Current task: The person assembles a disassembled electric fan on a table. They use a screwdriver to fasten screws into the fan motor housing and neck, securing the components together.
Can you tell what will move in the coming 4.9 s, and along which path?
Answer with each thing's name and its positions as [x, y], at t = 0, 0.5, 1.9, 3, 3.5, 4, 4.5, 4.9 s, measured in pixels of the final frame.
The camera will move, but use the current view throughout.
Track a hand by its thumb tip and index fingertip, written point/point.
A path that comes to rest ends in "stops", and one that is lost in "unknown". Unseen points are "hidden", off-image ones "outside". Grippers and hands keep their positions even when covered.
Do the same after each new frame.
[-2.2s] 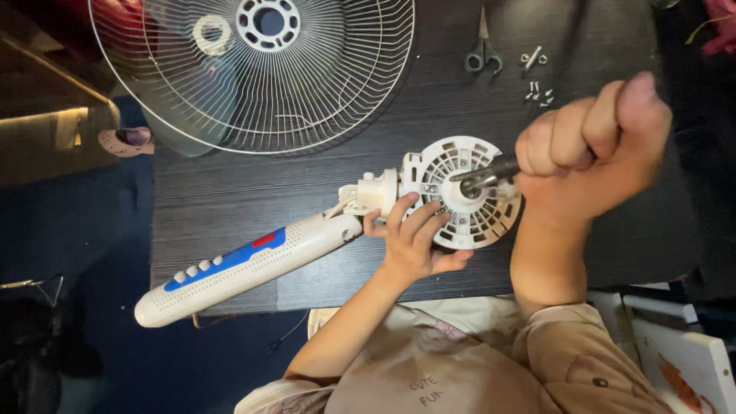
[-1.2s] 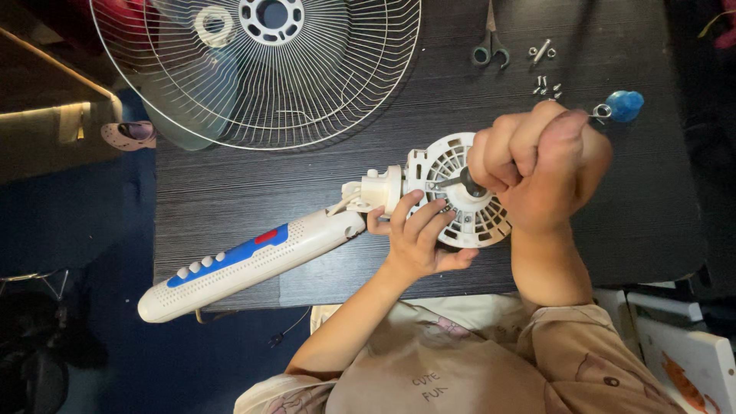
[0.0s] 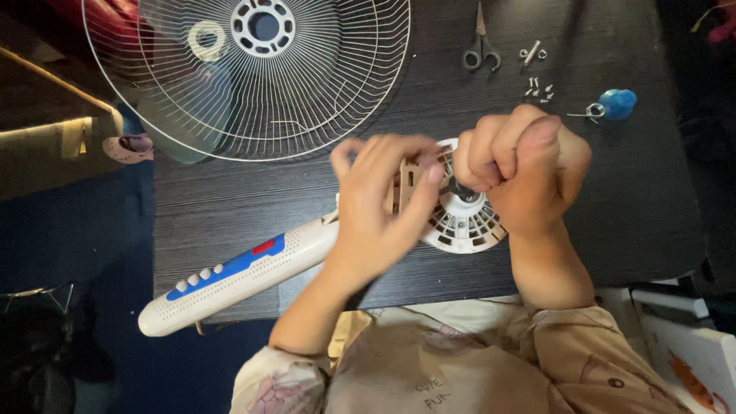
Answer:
black-handled screwdriver: [460, 187] hidden [474, 177] [459, 191] [460, 189] [471, 170] [458, 181] [459, 175]
left hand: [431, 180]/[424, 162] [461, 195]/[470, 176] [457, 206]/[472, 161] [449, 218]/[466, 191] [455, 220]/[457, 184] [461, 207]/[465, 160] [457, 212]/[451, 171] [466, 214]/[465, 165]
right hand: [555, 127]/[511, 178] [549, 129]/[519, 172] [487, 181]/[489, 153] [459, 232]/[472, 184] [479, 218]/[475, 190] [472, 218]/[481, 182] [463, 200]/[481, 171] [460, 191]/[477, 159]

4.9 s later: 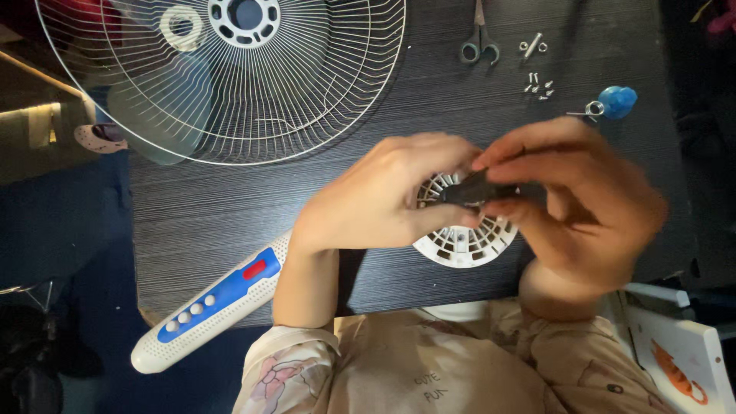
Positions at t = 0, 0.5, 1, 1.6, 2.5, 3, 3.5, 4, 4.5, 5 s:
black-handled screwdriver: [471, 191] [479, 187] [493, 181] [514, 194] [503, 204] [479, 200] [493, 172] [479, 153] [582, 161] [638, 173]
left hand: [475, 229]/[475, 175] [466, 214]/[474, 169] [403, 192]/[407, 197] [407, 180]/[372, 224] [398, 170]/[394, 208] [395, 177]/[386, 214] [403, 150]/[411, 203] [399, 143]/[419, 216] [429, 196]/[404, 217] [416, 187]/[410, 211]
right hand: [472, 208]/[493, 174] [490, 190]/[502, 153] [493, 191]/[529, 167] [518, 208]/[556, 181] [506, 218]/[541, 195] [488, 201]/[509, 182] [519, 152]/[528, 118] [508, 129]/[509, 104] [661, 141]/[639, 121] outside/[718, 134]

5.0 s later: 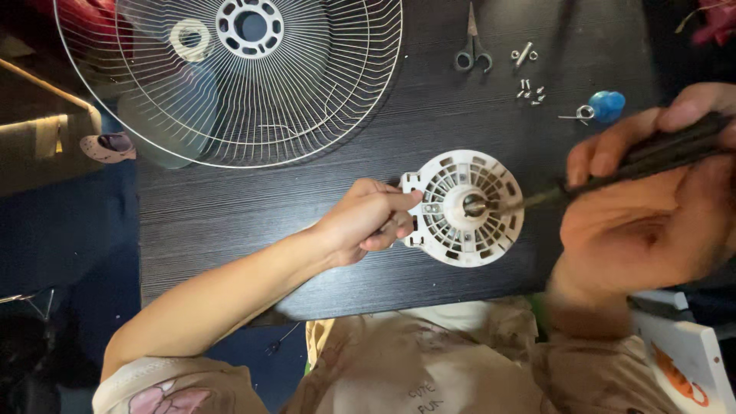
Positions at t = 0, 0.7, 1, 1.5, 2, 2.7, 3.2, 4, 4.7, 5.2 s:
black-handled screwdriver: [615, 170] [496, 188] [491, 185] [486, 185] [488, 182] [477, 184] [471, 170] [553, 171] [550, 178] [545, 182]
white fan motor housing: [463, 208] [460, 208] [461, 209] [458, 209] [458, 208] [459, 206] [461, 205] [441, 208] stops
left hand: [416, 192]/[411, 215] [418, 196]/[415, 219] [421, 194]/[412, 224] [421, 193]/[400, 217] [421, 194]/[396, 217] [421, 192]/[391, 218] [420, 189]/[388, 215] stops
right hand: [705, 166]/[683, 133] [521, 193]/[531, 166] [514, 195]/[523, 167] [509, 194]/[520, 166] [521, 188]/[532, 158] [514, 182]/[514, 160] [513, 162]/[498, 137] [446, 214]/[449, 201] [446, 205]/[460, 207] [433, 212]/[450, 207]

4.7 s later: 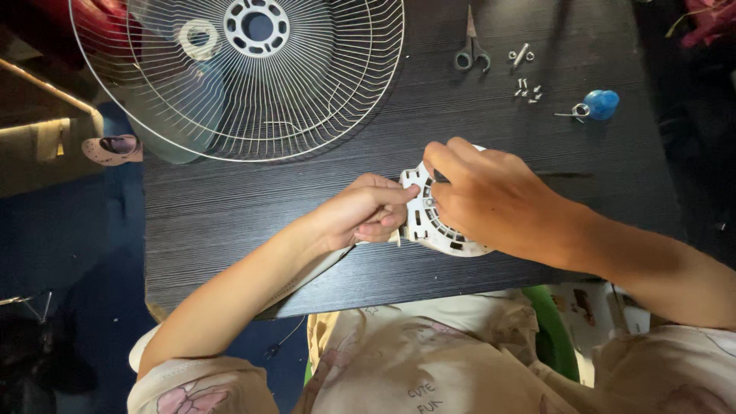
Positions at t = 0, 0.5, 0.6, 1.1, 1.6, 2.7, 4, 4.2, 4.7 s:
black-handled screwdriver: [550, 175] [545, 179] [546, 180] [555, 180] [565, 180] hidden hidden hidden hidden
white fan motor housing: [443, 209] [440, 208] [440, 208] [440, 206] [441, 206] [459, 196] [453, 168] [457, 142] [457, 80]
white fan neck with blue button panel: [306, 278] [306, 278] [306, 278] [306, 278] [306, 278] [306, 278] [252, 277] [268, 265] [294, 246]
left hand: [415, 186]/[383, 216] [414, 185]/[385, 214] [414, 184]/[385, 214] [415, 188]/[384, 216] [416, 188]/[383, 217] [298, 220]/[297, 230] [326, 263]/[282, 215] [341, 250]/[297, 203] [371, 215]/[323, 186]
right hand: [447, 202]/[461, 204] [435, 209]/[451, 204] [435, 211]/[450, 203] [439, 203]/[452, 197] [442, 211]/[455, 201] [523, 101]/[528, 102] [441, 224]/[489, 173] [443, 202]/[493, 147] [447, 134]/[499, 70]

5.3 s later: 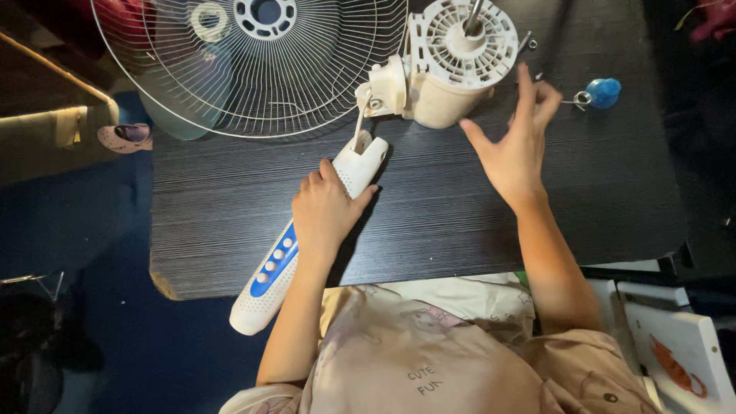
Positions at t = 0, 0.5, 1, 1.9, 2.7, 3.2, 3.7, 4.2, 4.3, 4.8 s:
black-handled screwdriver: hidden hidden [484, 255] [495, 258] [564, 75] [560, 67] [556, 58] [490, 167] stops
white fan neck with blue button panel: [307, 230] [307, 230] [297, 227] [371, 224] [415, 238] [417, 233] stops
left hand: [375, 190]/[327, 172] [373, 191]/[325, 169] [345, 221]/[307, 171] [356, 206]/[374, 191] [404, 228]/[411, 202] [407, 230]/[417, 211] [407, 231]/[418, 212] stops
right hand: [463, 127]/[523, 67] [442, 195]/[447, 167] [459, 252]/[458, 233] [470, 257]/[467, 239] [554, 75]/[559, 62] [521, 61]/[531, 52] [547, 54]/[550, 46] [453, 167]/[449, 160] stops

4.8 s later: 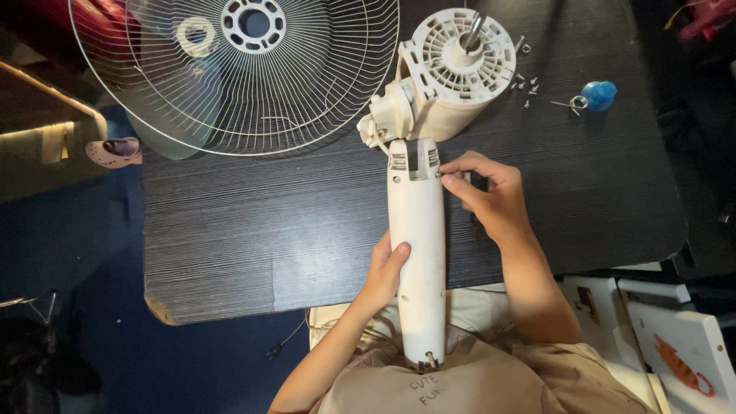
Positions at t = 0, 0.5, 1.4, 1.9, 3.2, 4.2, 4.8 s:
black-handled screwdriver: [480, 181] [481, 175] [486, 160] [461, 162] hidden [487, 221] [492, 220]
left hand: [407, 242]/[418, 223] [404, 247]/[417, 226] [398, 246]/[414, 228] [398, 244]/[415, 230] [442, 196]/[394, 133] [449, 210]/[389, 145] [453, 213]/[397, 146]
right hand: [445, 181]/[441, 175] [560, 142]/[544, 173] [575, 91]/[550, 162] [506, 90]/[498, 156] [468, 136]/[461, 165] [493, 237]/[513, 205] [477, 231]/[530, 223]

